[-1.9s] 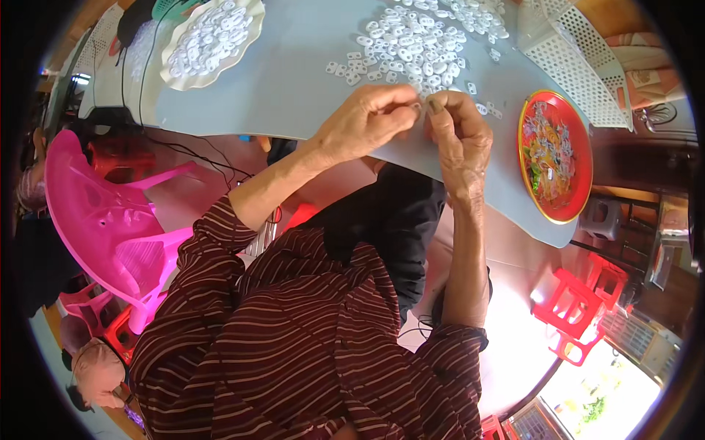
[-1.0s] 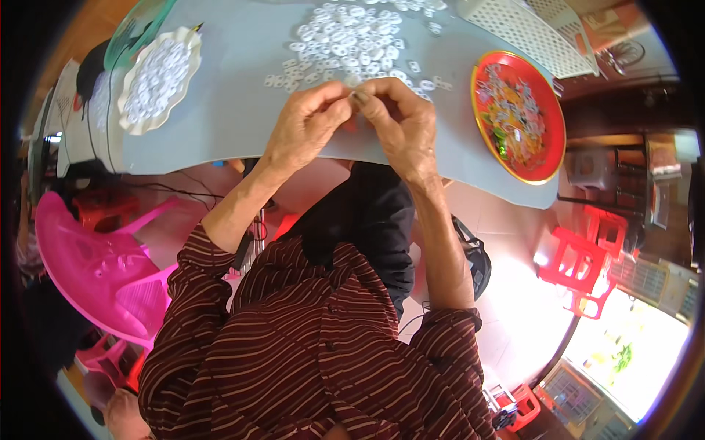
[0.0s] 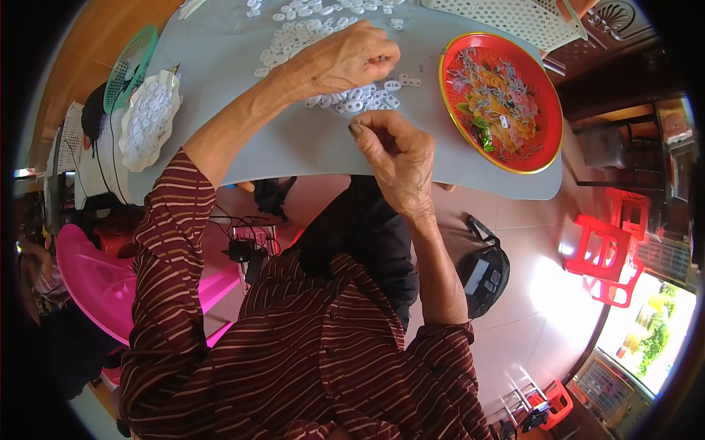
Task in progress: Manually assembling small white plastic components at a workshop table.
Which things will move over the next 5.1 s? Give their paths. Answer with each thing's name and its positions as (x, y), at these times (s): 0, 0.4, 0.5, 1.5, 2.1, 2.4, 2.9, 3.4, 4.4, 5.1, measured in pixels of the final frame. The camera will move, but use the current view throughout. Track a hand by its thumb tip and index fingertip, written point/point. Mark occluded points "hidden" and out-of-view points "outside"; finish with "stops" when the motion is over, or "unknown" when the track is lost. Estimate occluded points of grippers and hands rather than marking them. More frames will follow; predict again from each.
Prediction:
small white plastic buckle plate: (345, 119) (359, 122) (377, 112) (374, 106) (373, 109) (368, 115) (369, 120) (363, 124) hidden hidden
small white plastic buckle cap: hidden hidden hidden (375, 94) (378, 97) (374, 109) (372, 118) (368, 119) hidden hidden
left hand: (381, 69)/(383, 64) (393, 89)/(384, 80) (393, 82)/(386, 73) (367, 89)/(374, 87) (372, 94)/(367, 100) (369, 97)/(358, 107) (370, 108)/(355, 118) (362, 105)/(350, 124) (349, 110)/(351, 128) (344, 122)/(349, 139)
right hand: (356, 132)/(361, 125) (361, 126)/(364, 122) (383, 113)/(377, 111) (381, 112)/(387, 97) (383, 110)/(392, 91) (359, 123)/(375, 98) (357, 128)/(373, 116) (356, 131)/(370, 121) (391, 87)/(386, 82) (432, 57)/(439, 55)

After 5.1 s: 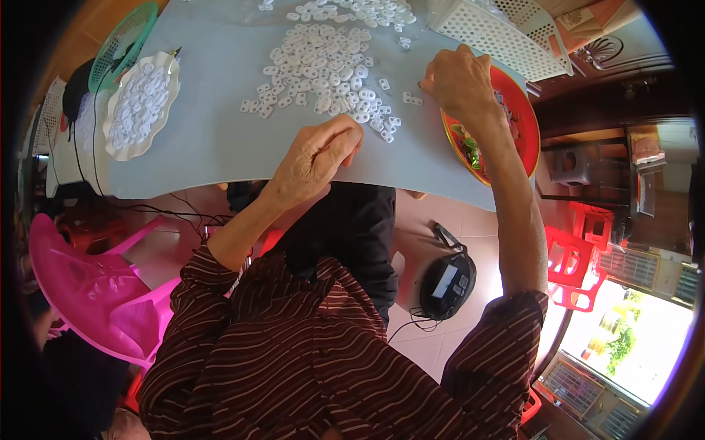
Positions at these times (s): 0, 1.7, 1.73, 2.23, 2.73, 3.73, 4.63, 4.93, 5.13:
small white plastic buckle plate: hidden hidden hidden hidden hidden (348, 120) (315, 114) (322, 119) (322, 122)
left hand: (353, 132)/(352, 148) (303, 108)/(300, 104) (305, 110)/(299, 107) (323, 129)/(322, 121) (336, 129)/(346, 110) (339, 121)/(343, 125) (305, 114)/(314, 112) (313, 120)/(319, 124) (314, 122)/(319, 125)
right hand: (431, 78)/(437, 76) (372, 113)/(371, 105) (371, 114)/(369, 106) (351, 126)/(346, 116) (353, 126)/(348, 119) (353, 115)/(351, 109) (359, 118)/(353, 112) (355, 127)/(351, 121) (355, 126)/(349, 119)

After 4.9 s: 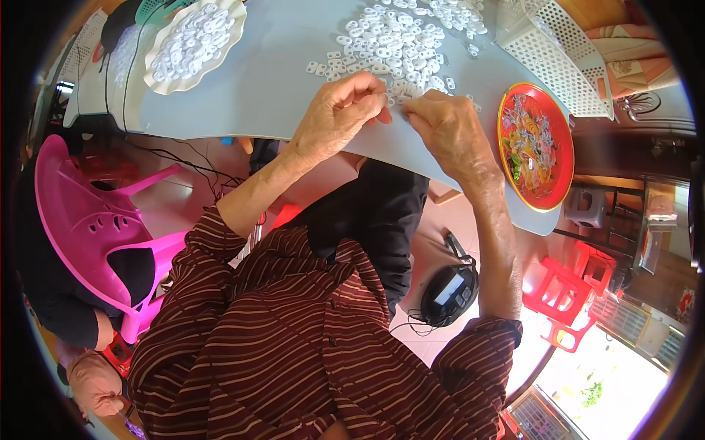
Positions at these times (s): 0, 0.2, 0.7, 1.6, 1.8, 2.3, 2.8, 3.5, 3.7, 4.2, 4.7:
small white plastic buckle plate: (389, 100) (388, 102) (395, 105) (406, 111) (404, 109) (390, 123) hidden hidden hidden hidden (405, 117)
left hand: (381, 99)/(384, 104) (382, 100)/(383, 105) (383, 102)/(383, 108) (398, 114)/(398, 116) (396, 113)/(396, 117) (374, 126)/(377, 135) (353, 139)/(361, 150) (331, 90)/(346, 99) (341, 95)/(346, 97) (358, 106)/(368, 111) (400, 119)/(404, 124)
right hand: (416, 116)/(413, 110) (418, 115)/(414, 107) (415, 113)/(415, 113) (417, 107)/(414, 95) (410, 107)/(410, 96) (392, 111)/(396, 116) (359, 132)/(366, 124) (336, 69)/(352, 83) (335, 71)/(362, 90) (378, 81)/(384, 103) (411, 108)/(408, 111)

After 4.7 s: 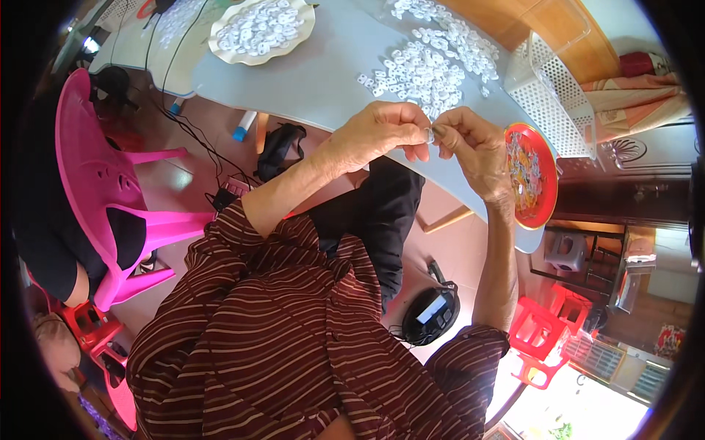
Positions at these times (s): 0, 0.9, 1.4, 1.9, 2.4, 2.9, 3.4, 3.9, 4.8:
small white plastic buckle cap: hidden hidden hidden hidden (386, 58) (435, 110) (436, 114) (436, 120) (429, 124)
left hand: (427, 134)/(428, 140) (419, 129)/(423, 133) (420, 129)/(421, 133) (402, 99)/(402, 96) (380, 59)/(380, 57) (438, 101)/(431, 115) (438, 107)/(426, 117) (438, 118)/(413, 123) (430, 115)/(414, 120)
right hand: (437, 127)/(432, 130) (424, 120)/(425, 131) (427, 121)/(424, 126) (428, 131)/(425, 133) (425, 133)/(423, 128) (435, 129)/(439, 122) (430, 128)/(443, 114) (429, 131)/(439, 115) (417, 130)/(430, 121)

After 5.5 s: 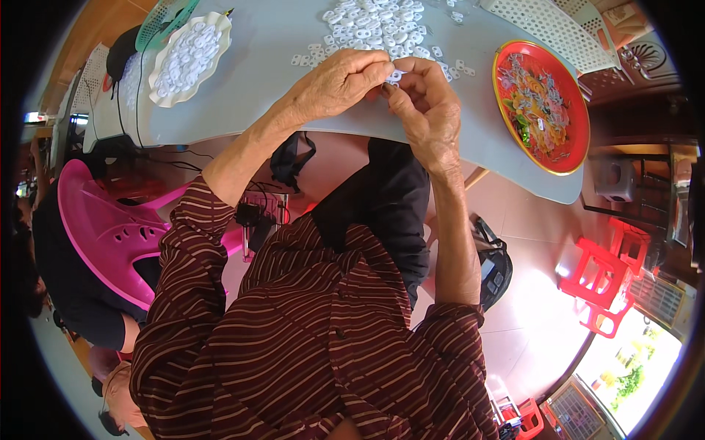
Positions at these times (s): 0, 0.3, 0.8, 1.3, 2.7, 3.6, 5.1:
left hand: (391, 67)/(379, 75) (392, 67)/(383, 74) (389, 68)/(382, 74) (381, 79)/(368, 88) (368, 80)/(374, 97) (373, 84)/(377, 100) (340, 67)/(339, 64)
right hand: (388, 90)/(397, 67) (391, 87)/(400, 67) (387, 87)/(397, 68) (378, 98)/(393, 84) outside (443, 27)/(445, 27) (399, 83)/(399, 76)

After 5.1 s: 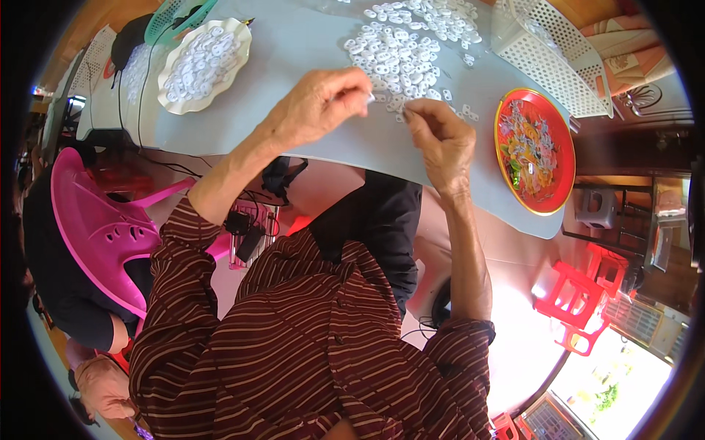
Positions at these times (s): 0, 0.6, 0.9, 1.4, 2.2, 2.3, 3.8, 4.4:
small white plastic buckle plate: (369, 98) (388, 117) (393, 118) (400, 117) (400, 119) (400, 119) (411, 118) (399, 126)
left hand: (361, 98)/(360, 95) (385, 119)/(383, 118) (396, 118)/(389, 117) (395, 117)/(391, 123) (392, 118)/(388, 123) (393, 118)/(388, 122) (404, 129)/(398, 135) (397, 132)/(394, 134)
right hand: (411, 119)/(411, 111) (392, 124)/(389, 122) (397, 121)/(394, 122) (409, 111)/(409, 103) (408, 111)/(413, 101) (407, 112)/(413, 101) (417, 115)/(417, 108) (407, 121)/(405, 128)

